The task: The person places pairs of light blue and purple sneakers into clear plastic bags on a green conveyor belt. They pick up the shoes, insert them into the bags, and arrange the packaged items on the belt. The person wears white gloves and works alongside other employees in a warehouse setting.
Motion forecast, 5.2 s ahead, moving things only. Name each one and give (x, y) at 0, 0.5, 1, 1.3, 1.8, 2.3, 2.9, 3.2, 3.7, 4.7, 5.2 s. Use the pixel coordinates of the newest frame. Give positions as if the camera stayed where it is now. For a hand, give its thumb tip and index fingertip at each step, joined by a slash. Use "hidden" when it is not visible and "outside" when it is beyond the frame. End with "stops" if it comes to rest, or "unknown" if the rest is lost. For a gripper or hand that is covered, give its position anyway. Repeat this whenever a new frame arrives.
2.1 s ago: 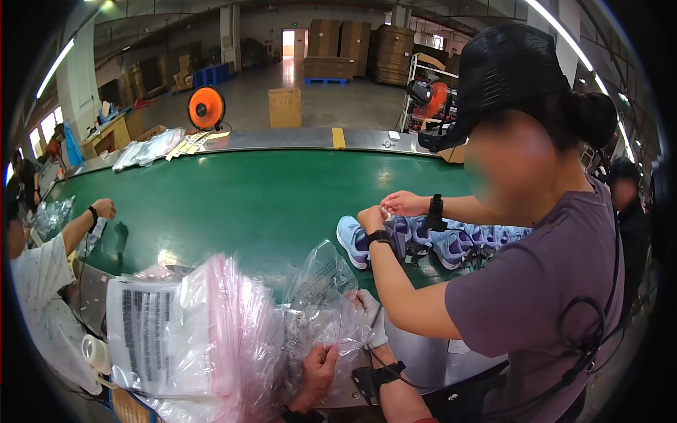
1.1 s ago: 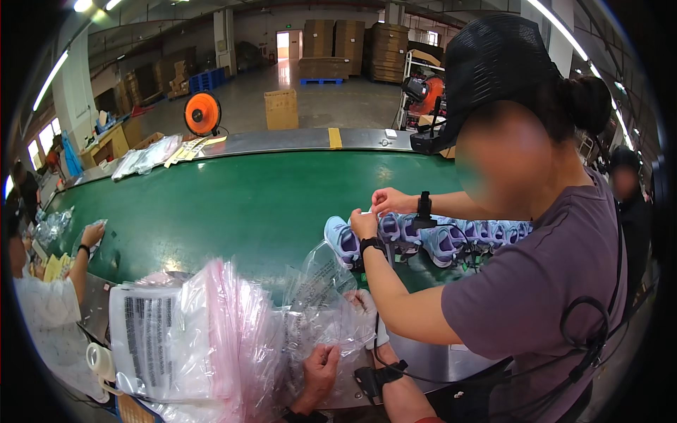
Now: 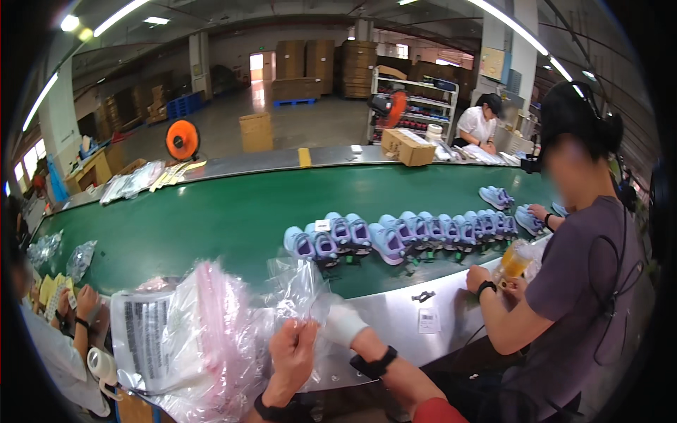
pair of light blue and purple sneakers: (311, 244) (311, 244) (299, 246) (368, 248) (310, 322) (327, 309) (306, 300) (250, 254) (200, 256) stops
clear plastic bag: (298, 294) (269, 302) (283, 312) (286, 325) (308, 304) (334, 311) (310, 308) (253, 258) (202, 252) stops
clear plastic bag: hidden hidden hidden hidden hidden hidden hidden hidden (256, 302) (318, 364) (308, 356)
left hand: (304, 321)/(307, 327) (256, 321)/(260, 329) (267, 329)/(268, 336) (265, 304)/(270, 309) (337, 276)/(331, 281) (351, 344)/(347, 344) (348, 376)/(348, 373) (305, 329)/(299, 328) (253, 317)/(259, 319) outside/(381, 417) (344, 410)/(343, 406)
right hand: (314, 319)/(313, 310) (323, 257)/(324, 249) (296, 261)/(307, 255) (424, 250)/(397, 250) (321, 355)/(324, 342) (330, 334)/(332, 327) (297, 323)/(305, 318) (266, 295)/(273, 294) (274, 298)/(276, 301) (296, 348)/(287, 335) (287, 321)/(287, 300)

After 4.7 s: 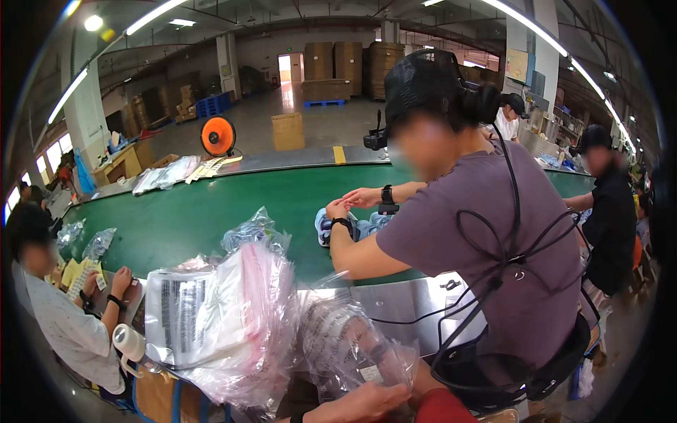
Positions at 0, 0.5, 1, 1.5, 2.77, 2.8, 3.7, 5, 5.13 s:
pair of light blue and purple sneakers: (331, 225) (331, 225) (331, 225) (331, 225) (353, 223) (365, 223) (356, 317) (314, 248) (309, 226)
clear plastic bag: (349, 338) (337, 331) (323, 318) (312, 305) (315, 293) (316, 293) (367, 301) (325, 249) (318, 224)
clear plastic bag: hidden hidden hidden hidden hidden hidden hidden (352, 282) (331, 268)
left hand: (396, 399)/(402, 392) (369, 384)/(368, 381) (342, 367)/(340, 360) (287, 333)/(286, 337) (311, 315)/(313, 318) (310, 312)/(313, 314) (400, 290)/(400, 287) (371, 309)/(371, 307) (340, 294)/(343, 293)
right hand: (329, 325)/(322, 313) (321, 301)/(323, 282) (311, 331)/(307, 320) (348, 268)/(336, 270) (378, 226)/(366, 229) (402, 226)/(383, 227) (351, 352)/(354, 341) (309, 283)/(318, 280) (298, 275)/(306, 274)

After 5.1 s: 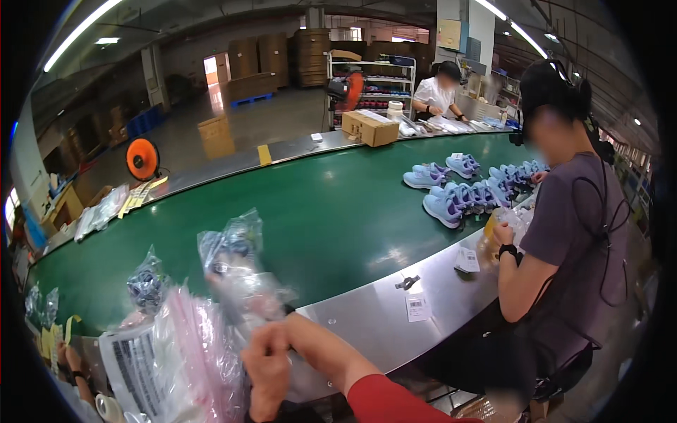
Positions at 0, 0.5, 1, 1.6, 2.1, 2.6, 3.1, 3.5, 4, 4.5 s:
pair of light blue and purple sneakers: (233, 252) (158, 280) stops
clear plastic bag: (235, 254) (159, 278) stops
clear plastic bag: (259, 307) (279, 347) (301, 325) (314, 312) (297, 322) (295, 321) (293, 323) (291, 323) (300, 311) (299, 323)
left hand: (278, 334)/(281, 331) (265, 332)/(264, 332) (299, 349)/(299, 346) (320, 382)/(317, 372) (270, 357)/(270, 349) (275, 356)/(278, 351) (280, 357)/(275, 347) (287, 355)/(281, 344) (297, 349)/(292, 341) (292, 352)/(289, 344)
right hand: (238, 307)/(247, 303) (292, 357)/(290, 359) (307, 353)/(302, 335) (285, 324)/(283, 304) (333, 352)/(327, 347) (348, 327)/(346, 328) (351, 324)/(349, 327) (352, 324)/(350, 324) (354, 319)/(358, 313) (355, 319)/(354, 321)

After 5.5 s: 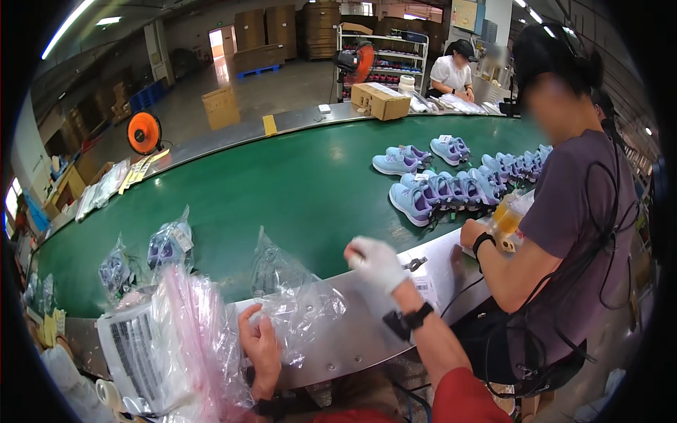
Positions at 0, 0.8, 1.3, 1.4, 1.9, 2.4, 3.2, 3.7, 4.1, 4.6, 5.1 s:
pair of light blue and purple sneakers: (414, 199) (410, 196) (397, 251) (351, 296) (318, 311) (305, 310) (214, 244) stops
clear plastic bag: (291, 296) (296, 284) (315, 278) (315, 270) (315, 300) (304, 304) (214, 245) stops
bunch of clear plastic bags: hidden hidden hidden hidden hidden hidden (141, 358) (152, 346) (142, 352) (132, 359) (128, 355)
left hand: (268, 320)/(262, 309) (273, 302)/(266, 291) (274, 257)/(281, 252) (277, 258)/(286, 252) (398, 280)/(398, 273) (392, 275)/(389, 274) (231, 392)/(208, 360) (200, 319)/(189, 320) (170, 331)/(173, 331) (150, 348)/(158, 337) (99, 332)/(105, 335)
right hand: (352, 253)/(355, 250) (414, 225)/(420, 212) (448, 254)/(424, 234) (396, 294)/(391, 277) (351, 336)/(338, 321) (332, 334)/(340, 319) (259, 291)/(261, 288) (297, 313)/(297, 309) (288, 305)/(283, 303) (167, 374)/(158, 358) (195, 372)/(178, 346)

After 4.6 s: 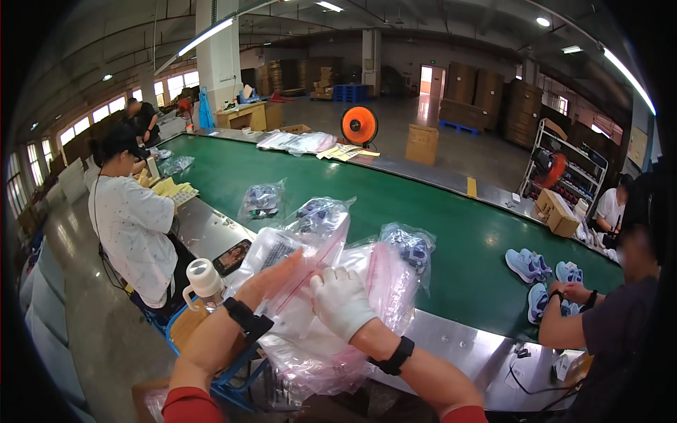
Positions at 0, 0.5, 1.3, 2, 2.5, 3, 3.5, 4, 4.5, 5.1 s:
pair of light blue and purple sneakers: (540, 304) (540, 304) (540, 304) (540, 304) (540, 304) (540, 304) (540, 304) (526, 295) (546, 306) (486, 339)
bunch of clear plastic bags: (296, 270) (276, 266) (485, 283) (466, 333) (448, 331) (484, 356) (457, 315) (453, 279) (467, 274) (496, 341)
clear plastic bag: hidden hidden hidden hidden (486, 350) (516, 357) (485, 340) (507, 305) (505, 318) (494, 340)
left hand: (313, 274)/(321, 272) (269, 235)/(268, 241) (508, 279)/(494, 287) (462, 304)/(466, 305) (426, 292)/(432, 304) (503, 387)/(494, 383) (445, 332)/(438, 331) (448, 297)/(445, 304) (466, 286)/(464, 292) (523, 363)/(517, 361)
right hand: (313, 297)/(318, 283) (368, 305)/(371, 284) (500, 299)/(484, 297) (467, 321)/(465, 327) (490, 337)/(490, 345) (437, 349)/(437, 338) (433, 340)/(435, 328) (504, 307)/(515, 303) (556, 326)/(548, 314) (454, 360)/(454, 349)

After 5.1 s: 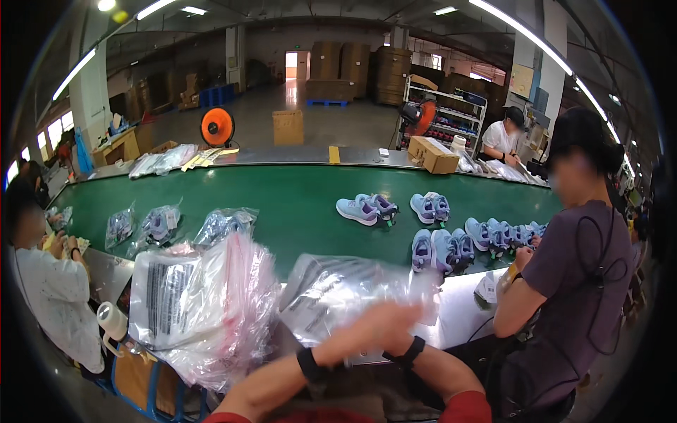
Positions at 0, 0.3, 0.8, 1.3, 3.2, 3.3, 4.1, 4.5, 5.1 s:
pair of light blue and purple sneakers: (338, 296) (329, 259) (273, 215) stops
pair of light blue and purple sneakers: (366, 208) (366, 208) (366, 208) (366, 208) (409, 228) (401, 241) (372, 294) (350, 272) (314, 226)
bunch of clear plastic bags: (360, 296) (347, 276) (299, 256) (296, 257) (324, 239) (324, 237) (379, 243) (387, 300) (338, 229)
clear plastic bag: (338, 296) (333, 261) (275, 213) stops
clear plastic bag: hidden hidden hidden (346, 267) (351, 257) (346, 258) (349, 280) (353, 276) (318, 222)
left hand: (412, 310)/(408, 310) (363, 306)/(361, 303) (302, 261)/(309, 267) (292, 256)/(301, 262) (319, 240)/(326, 247) (323, 235)/(331, 242) (403, 238)/(399, 242) (415, 329)/(419, 325) (343, 247)/(341, 254)
right hand: (342, 324)/(338, 313) (323, 285)/(324, 278) (309, 266)/(305, 267) (378, 275)/(383, 268) (431, 227)/(415, 228) (430, 240)/(417, 241) (360, 324)/(354, 310) (352, 309)/(352, 299) (309, 260)/(314, 255)

